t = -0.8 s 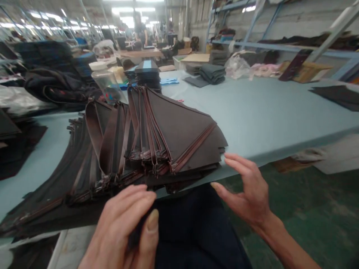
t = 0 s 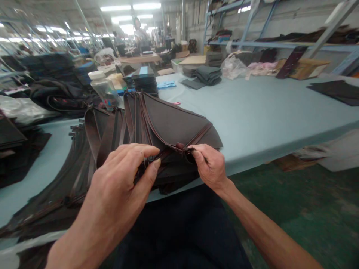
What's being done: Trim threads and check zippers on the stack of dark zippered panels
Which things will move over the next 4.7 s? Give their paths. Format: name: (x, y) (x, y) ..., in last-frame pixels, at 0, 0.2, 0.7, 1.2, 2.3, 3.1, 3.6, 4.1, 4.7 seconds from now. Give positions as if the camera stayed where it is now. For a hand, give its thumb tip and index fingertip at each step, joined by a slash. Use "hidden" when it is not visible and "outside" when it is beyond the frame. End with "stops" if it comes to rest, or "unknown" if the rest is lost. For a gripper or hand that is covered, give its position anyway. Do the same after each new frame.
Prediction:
dark brown zippered panel: (179, 126) (182, 125) (181, 124) (183, 122) (182, 125) (178, 134) (176, 135) (179, 124) (177, 126)
left hand: (156, 161)/(159, 156) (167, 152)/(169, 148) (177, 143)/(177, 143) (183, 146)/(190, 142) (178, 153)/(168, 160) (125, 176)/(135, 163) (140, 163)/(151, 157) (148, 158)/(155, 156) (148, 154)/(156, 151)
right hand: (193, 151)/(185, 151) (196, 151)/(187, 151) (198, 148)/(190, 149) (193, 159)/(188, 152) (178, 160)/(178, 160) (184, 167)/(186, 162) (173, 177)/(169, 176) (181, 161)/(177, 152) (176, 155)/(169, 150)

